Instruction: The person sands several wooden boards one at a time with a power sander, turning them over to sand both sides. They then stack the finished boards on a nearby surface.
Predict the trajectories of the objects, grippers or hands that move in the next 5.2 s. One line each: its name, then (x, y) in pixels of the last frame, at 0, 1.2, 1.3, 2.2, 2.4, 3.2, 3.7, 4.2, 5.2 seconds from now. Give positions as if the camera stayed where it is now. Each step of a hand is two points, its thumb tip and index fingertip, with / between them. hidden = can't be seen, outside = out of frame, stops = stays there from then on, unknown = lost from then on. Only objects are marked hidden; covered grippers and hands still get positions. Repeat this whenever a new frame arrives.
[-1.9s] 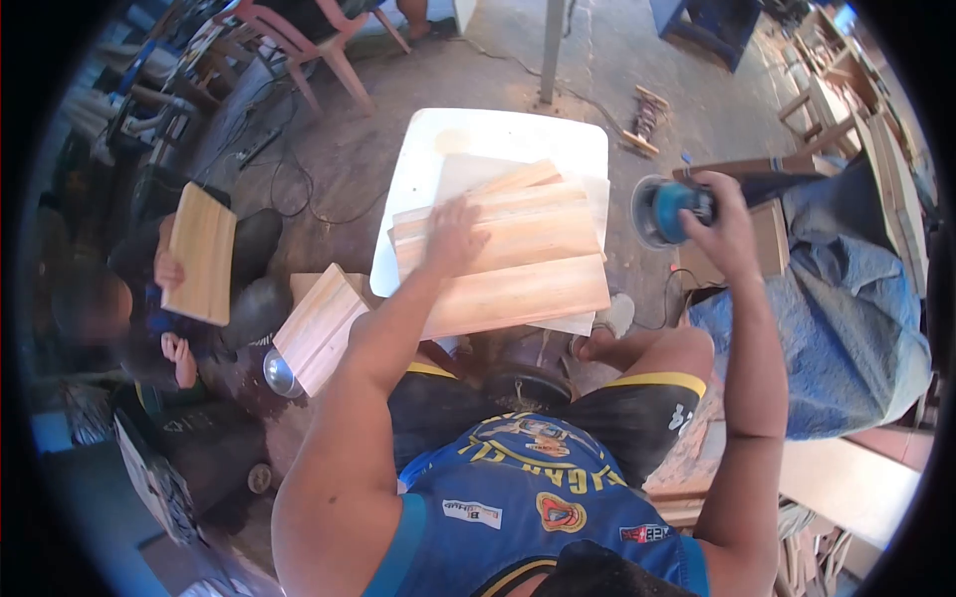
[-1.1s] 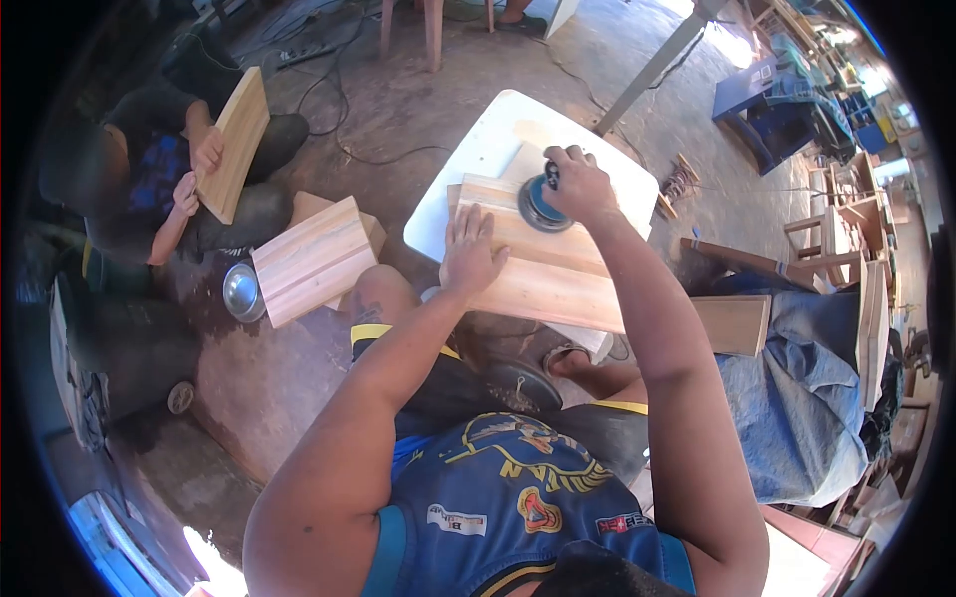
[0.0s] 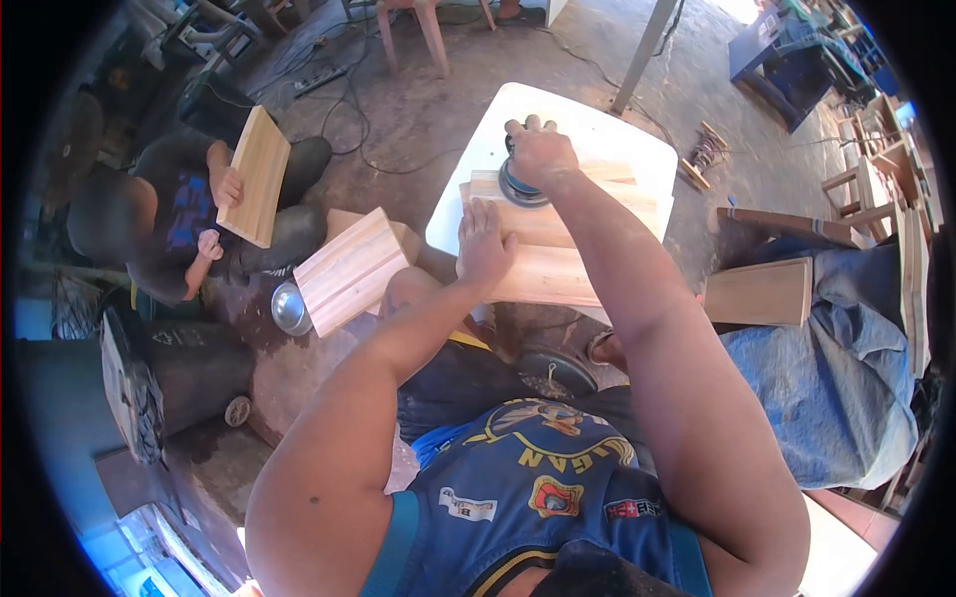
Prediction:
teal orbital power sander: (523, 176) (651, 197) (649, 198) (482, 195) (478, 196) (535, 200) (606, 210) (651, 208) (510, 227)
left hand: (512, 236)/(488, 202) (523, 218)/(499, 188) (518, 219)/(496, 189) (505, 241)/(460, 220) (506, 244)/(462, 224) (521, 239)/(475, 189) (546, 204)/(520, 165) (590, 254)/(577, 203) (502, 319)/(491, 263)
right hand: (522, 155)/(514, 133) (658, 180)/(662, 151) (654, 183)/(658, 153) (475, 173)/(468, 152) (470, 176)/(463, 155) (532, 184)/(524, 154) (610, 194)/(607, 166) (656, 193)/(659, 161) (506, 206)/(496, 180)

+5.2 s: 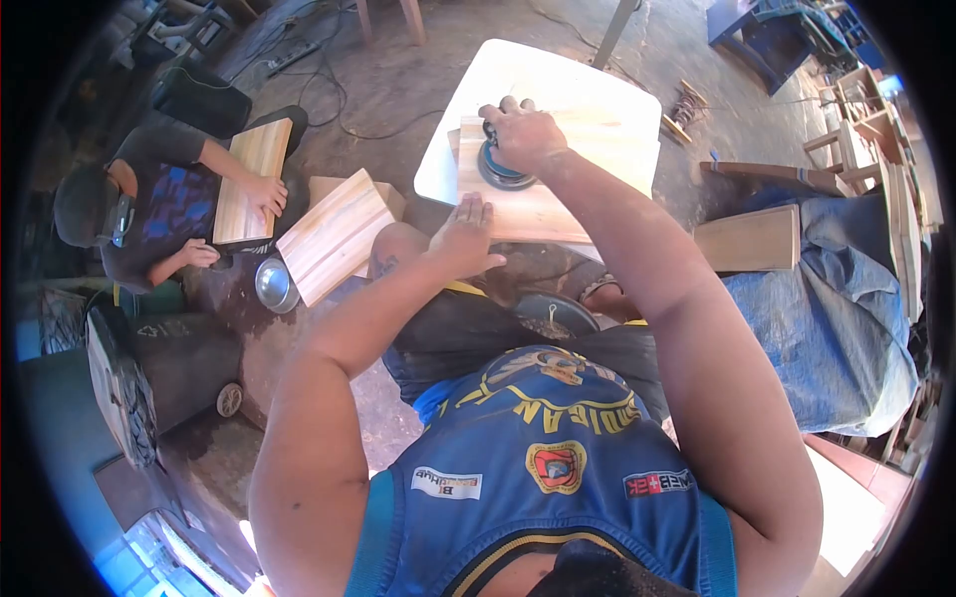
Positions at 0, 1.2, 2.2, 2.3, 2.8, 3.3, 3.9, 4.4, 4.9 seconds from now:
teal orbital power sander: (505, 161) (547, 165) (646, 163) (645, 160) (637, 175) (559, 180) (475, 185) (495, 184) (561, 183)
left hand: (500, 259)/(485, 203) (500, 162)/(480, 129) (570, 164)/(544, 125) (576, 167)/(549, 128) (581, 223)/(573, 177) (518, 263)/(504, 212) (513, 275)/(482, 253) (510, 276)/(480, 266) (501, 176)/(487, 145)
right hand: (501, 140)/(489, 116) (546, 146)/(536, 119) (652, 150)/(654, 120) (649, 146)/(653, 115) (642, 165)/(642, 132) (560, 164)/(551, 133) (467, 171)/(453, 142) (492, 162)/(479, 141) (564, 163)/(553, 137)

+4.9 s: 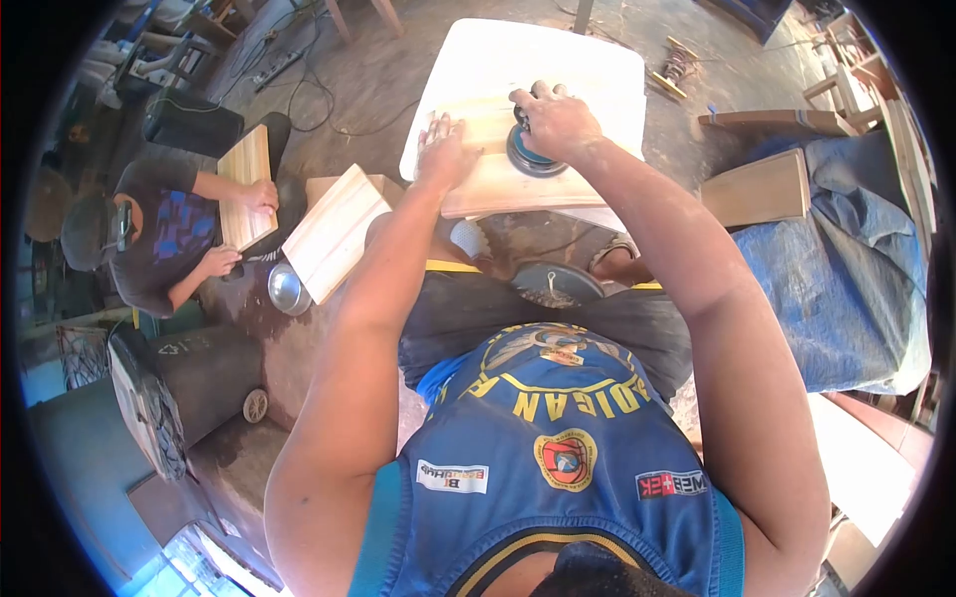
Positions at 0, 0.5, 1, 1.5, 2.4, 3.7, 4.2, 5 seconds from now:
teal orbital power sander: (535, 145) (587, 145) (618, 138) (625, 127) (550, 147) (440, 132) (499, 138) (464, 132)
striped wooden cutting board: (530, 152) (538, 151) (543, 149) (543, 150) (538, 144) (540, 111) stops
left hand: (479, 149)/(461, 121) (526, 136)/(494, 104) (536, 127)/(503, 93) (539, 130)/(512, 93) (519, 213)/(513, 159) (475, 146)/(446, 118) (524, 154)/(489, 116) (497, 152)/(467, 116)
right hand: (533, 125)/(519, 101) (590, 127)/(579, 99) (622, 130)/(615, 96) (629, 116)/(622, 83) (552, 136)/(535, 99) (425, 131)/(418, 110) (486, 126)/(479, 104) (452, 124)/(445, 106)

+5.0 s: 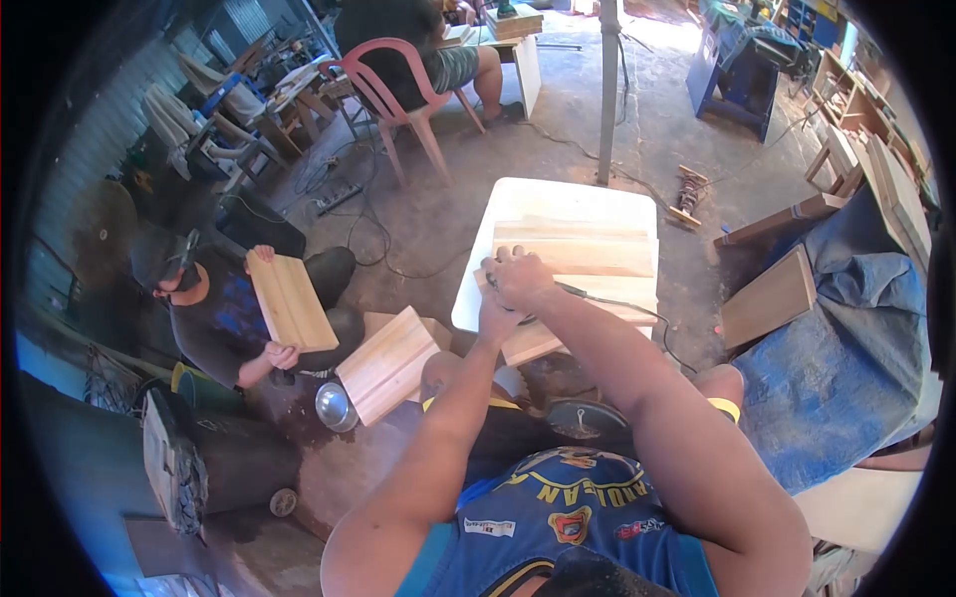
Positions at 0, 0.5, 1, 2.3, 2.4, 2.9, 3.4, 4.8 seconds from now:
teal orbital power sander: (506, 293) (513, 291) (604, 301) (636, 280) (638, 289) (581, 289) (492, 271) (505, 233)
left hand: (533, 307)/(509, 276) (540, 305)/(517, 268) (619, 318)/(599, 279) (549, 275)/(526, 248) (549, 274)/(525, 247) (566, 314)/(553, 264) (517, 283)/(493, 259) (490, 239)/(480, 237)
right hand: (497, 286)/(492, 269) (507, 286)/(499, 269) (599, 292)/(591, 270) (638, 268)/(629, 243) (642, 276)/(632, 250) (578, 272)/(566, 253) (483, 265)/(474, 252) (497, 217)/(488, 197)

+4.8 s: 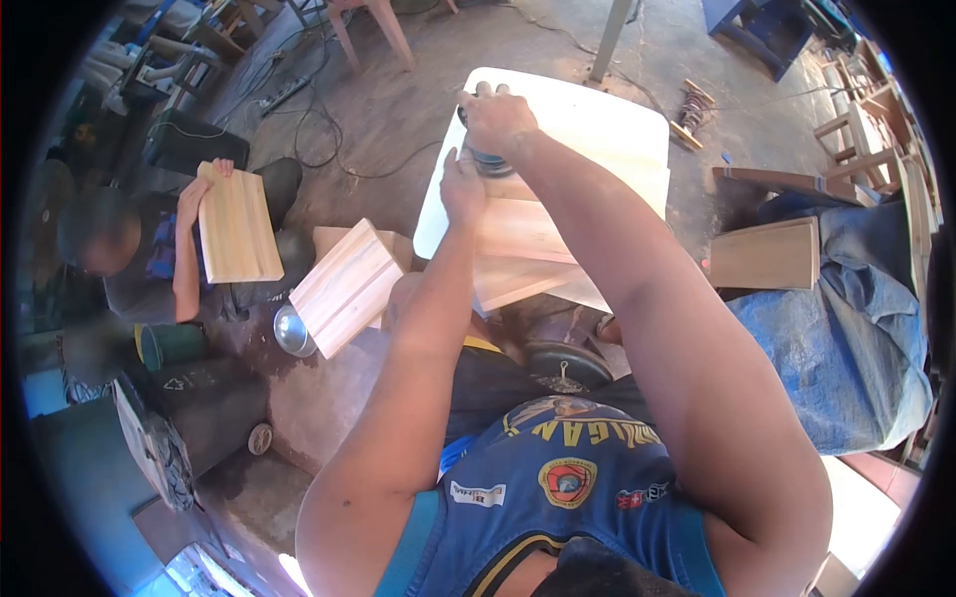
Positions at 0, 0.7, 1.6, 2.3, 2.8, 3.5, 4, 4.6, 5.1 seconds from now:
teal orbital power sander: (487, 149) (728, 177) (772, 174) (527, 196) (436, 213) (694, 197) (579, 211) (542, 201) (768, 206)
striped wooden cutting board: (565, 201) (565, 207) (565, 226) (551, 229) (542, 230) (562, 230) (569, 228) (563, 231) (587, 226)
left hand: (465, 153)/(452, 147) (492, 124)/(478, 136) (470, 219)/(449, 181) (484, 221)/(462, 192) (477, 213)/(452, 177) (481, 219)/(461, 197) (478, 220)/(460, 192) (483, 220)/(433, 161) (584, 216)/(561, 160)
right hand: (478, 129)/(466, 100) (743, 172)/(756, 146) (810, 148)/(827, 98) (518, 159)/(476, 88) (402, 185)/(364, 129) (706, 166)/(690, 96) (560, 172)/(522, 103) (518, 164)/(476, 100) (783, 183)/(776, 118)

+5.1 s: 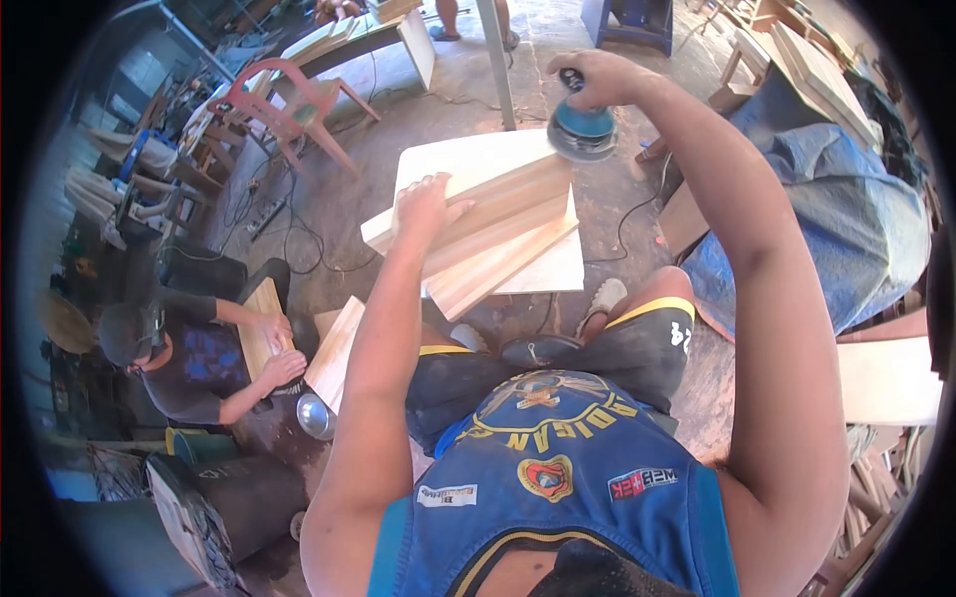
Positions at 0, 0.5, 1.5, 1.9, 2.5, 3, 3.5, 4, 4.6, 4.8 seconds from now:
teal orbital power sander: (583, 124) (713, 115) (486, 75) (438, 93) (368, 128) (484, 74) (384, 120) (402, 111) (573, 57) (661, 76)
striped wooden cutting board: (478, 212) (467, 186) (461, 180) (458, 179) (457, 180) (457, 180) (456, 181) (448, 181) (467, 177) (469, 172)
left hand: (470, 204)/(444, 176) (520, 142)/(486, 122) (417, 162)/(400, 159) (416, 153)/(396, 147) (410, 159)/(383, 136) (416, 154)/(396, 147) (418, 157)/(395, 146) (412, 153)/(396, 143) (413, 153)/(393, 141) (429, 137)/(409, 113)
right hand: (577, 101)/(552, 68) (725, 90)/(730, 60) (468, 33)/(436, 4) (407, 65)/(384, 38) (333, 109)/(305, 85) (464, 45)/(434, 17) (356, 91)/(326, 71) (373, 81)/(338, 61) (566, 22)/outside (661, 47)/(651, 15)

